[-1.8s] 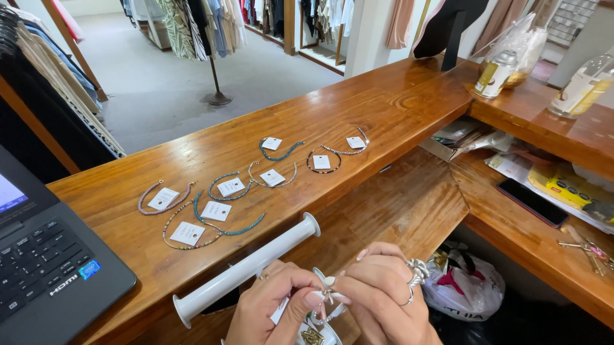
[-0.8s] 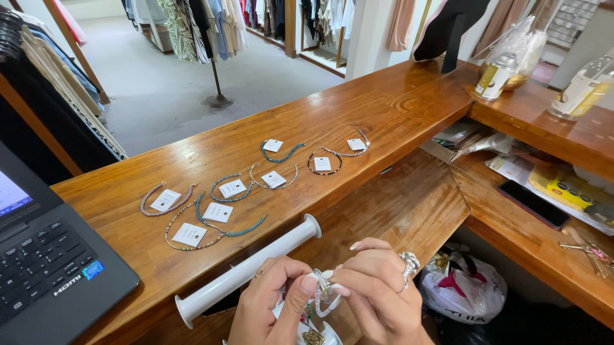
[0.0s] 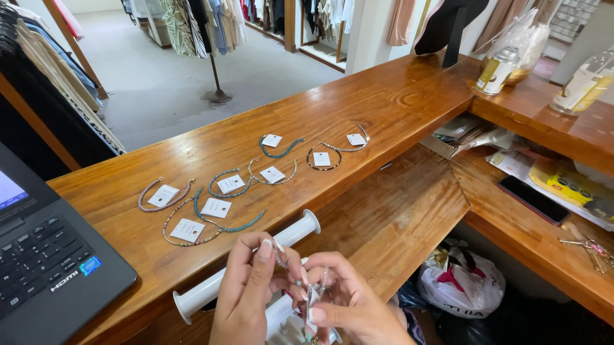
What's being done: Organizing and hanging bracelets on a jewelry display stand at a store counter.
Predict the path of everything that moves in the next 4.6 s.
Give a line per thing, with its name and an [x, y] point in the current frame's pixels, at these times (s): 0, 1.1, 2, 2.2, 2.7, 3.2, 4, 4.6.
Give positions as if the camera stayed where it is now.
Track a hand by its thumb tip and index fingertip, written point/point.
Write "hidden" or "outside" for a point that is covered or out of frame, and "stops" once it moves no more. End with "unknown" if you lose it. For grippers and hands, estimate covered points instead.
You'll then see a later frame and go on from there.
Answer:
pale pink beaded bracelet: [303, 275] [300, 283] [293, 272] [286, 270] [121, 239] [223, 244] [177, 155] [217, 114]
white paper price tag: [312, 307] [333, 281] [327, 294] [325, 303] [323, 290] [236, 282] hidden hidden
left hand: [267, 249]/[281, 255] [274, 254]/[288, 268] [266, 251]/[278, 253] [247, 247]/[262, 250] [120, 247]/[129, 230] [166, 237]/[181, 225] [20, 245]/[3, 237] [32, 243]/[29, 238]
right hand: [311, 314]/[306, 264] [329, 281]/[315, 266] [311, 298]/[302, 299] [301, 302]/[305, 309] [309, 296]/[301, 282] [248, 277]/[242, 281] [209, 159]/[206, 161] [228, 92]/[228, 97]

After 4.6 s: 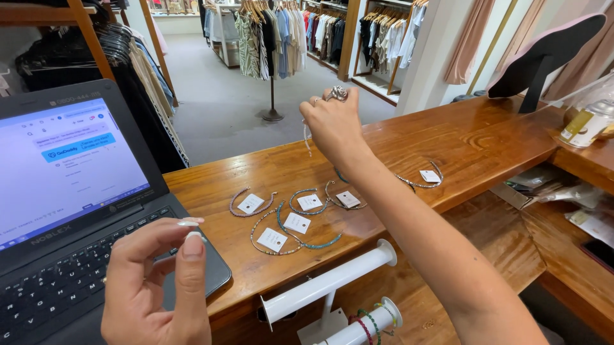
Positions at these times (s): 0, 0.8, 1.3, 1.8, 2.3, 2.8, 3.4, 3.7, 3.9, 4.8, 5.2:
pale pink beaded bracelet: [307, 137] [279, 176] stops
white paper price tag: hidden hidden [293, 148] [286, 146] [278, 144] [279, 177] stops
yellow-green beaded bracelet: [390, 317] [390, 317] [390, 317] [390, 317] [390, 317] [390, 317] [390, 317] [390, 317] [390, 317] [412, 275] [418, 274]
white paper price tag: hidden hidden hidden hidden hidden hidden hidden hidden hidden [423, 293] [418, 306]
left hand: [191, 235]/[187, 231] [203, 236]/[204, 233] [204, 238]/[207, 234] [199, 241]/[202, 235] [210, 240]/[215, 238] [209, 242]/[212, 238] [276, 262]/[277, 258] [364, 338]/[363, 327] [367, 342]/[364, 322] [397, 304]/[394, 300] [427, 323]/[415, 292]
right hand: [315, 118]/[316, 122] [284, 177]/[287, 179] [303, 154]/[282, 159] [291, 163]/[292, 159] [277, 149]/[280, 142] [287, 151]/[284, 142] [371, 251]/[363, 250] [410, 302]/[406, 289] [391, 340]/[388, 320] [426, 275]/[412, 282] [438, 304]/[402, 266]

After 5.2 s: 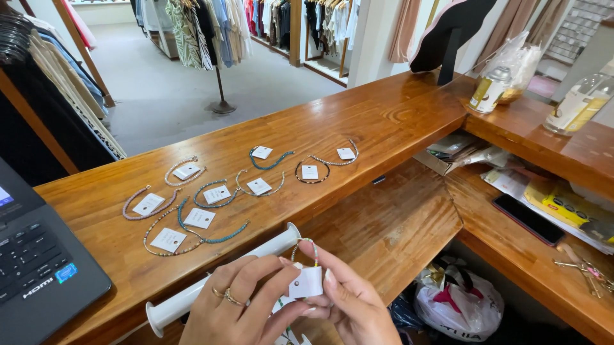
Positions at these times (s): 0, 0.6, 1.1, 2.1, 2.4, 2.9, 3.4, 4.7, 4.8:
yellow-green beaded bracelet: [304, 251] [313, 269] [314, 273] [299, 292] [320, 316] [322, 305] [326, 308] [334, 298] [336, 301]
white paper price tag: [306, 283] [305, 293] [311, 296] [310, 309] hidden hidden hidden hidden hidden
left hand: [308, 298]/[294, 270] [300, 296]/[302, 276] [307, 314]/[302, 278] [326, 325]/[330, 283] [312, 308]/[315, 306] [319, 299]/[319, 293] [319, 302]/[320, 305] [331, 321]/[330, 312] [327, 319]/[337, 307]
right hand: [327, 277]/[304, 245] [301, 322]/[305, 258] [314, 308]/[316, 274] [318, 312]/[314, 314] [329, 314]/[319, 321] [335, 305]/[328, 303] [337, 309]/[326, 308] [341, 319]/[331, 318] [345, 315]/[334, 320]

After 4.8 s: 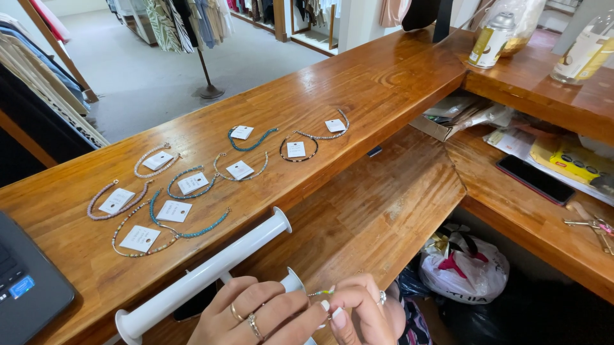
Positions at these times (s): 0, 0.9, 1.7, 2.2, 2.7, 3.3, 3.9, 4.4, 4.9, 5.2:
yellow-green beaded bracelet: [323, 293] [332, 292] stops
left hand: [313, 315]/[324, 300] [319, 305]/[315, 302] stops
right hand: [335, 306]/[326, 310] [342, 304]/[327, 305] [343, 296]/[330, 298] [343, 297]/[327, 300] [343, 298]/[327, 301] [343, 298]/[326, 302] [345, 303]/[329, 297] [345, 301]/[330, 299] [345, 302]/[331, 299] [346, 308]/[332, 294]

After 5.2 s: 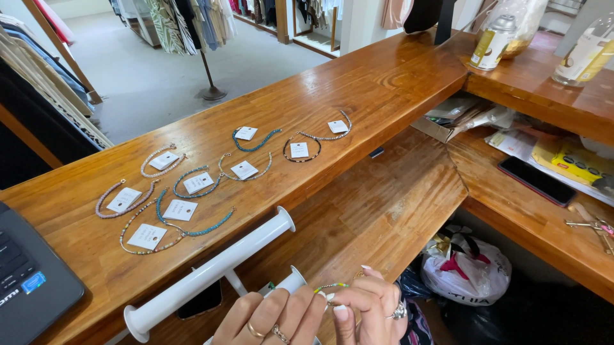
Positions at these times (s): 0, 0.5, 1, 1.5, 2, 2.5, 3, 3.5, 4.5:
yellow-green beaded bracelet: [330, 287] [325, 284] [323, 280] [311, 287] [319, 282] [324, 283] [323, 283] [322, 289] hidden
left hand: [316, 301]/[318, 296] [321, 300]/[316, 295] [317, 300]/[317, 291] [322, 297]/[315, 290] [320, 307]/[324, 296] [318, 303]/[319, 295] [318, 304]/[321, 297] [310, 294]/[316, 288] [274, 322]/[279, 268]
right hand: [346, 306]/[332, 293] [347, 301]/[334, 297] [337, 297]/[331, 299] [344, 301]/[332, 301] [338, 298]/[335, 307] [337, 297]/[329, 309] [337, 295]/[328, 306] [344, 297]/[327, 298] [284, 302]/[283, 301]

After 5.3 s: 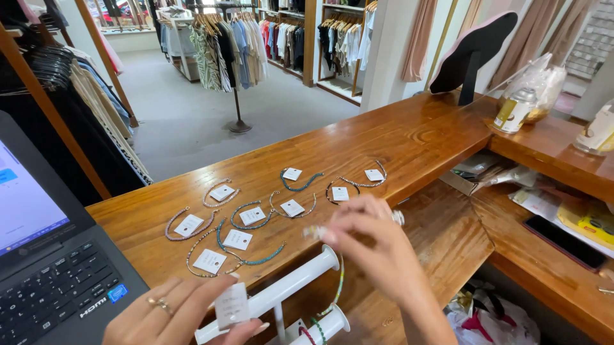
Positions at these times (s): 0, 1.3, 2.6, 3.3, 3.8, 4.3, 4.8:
yellow-green beaded bracelet: [340, 273] [243, 183] [253, 174] stops
white paper price tag: [232, 306] [195, 303] [210, 301] [261, 145] [258, 175] [256, 181] [256, 181]
left hand: [262, 309]/[226, 274] [228, 305]/[189, 267] [239, 302]/[210, 265] [197, 261]/[188, 239] [190, 261]/[179, 246] [203, 267]/[193, 254] [247, 305]/[245, 287]
right hand: [325, 237]/[323, 241] [257, 179]/[273, 177] [237, 188]/[227, 188] [261, 149]/[273, 148] [255, 169]/[249, 170] [279, 220]/[265, 216] outside/[322, 321]

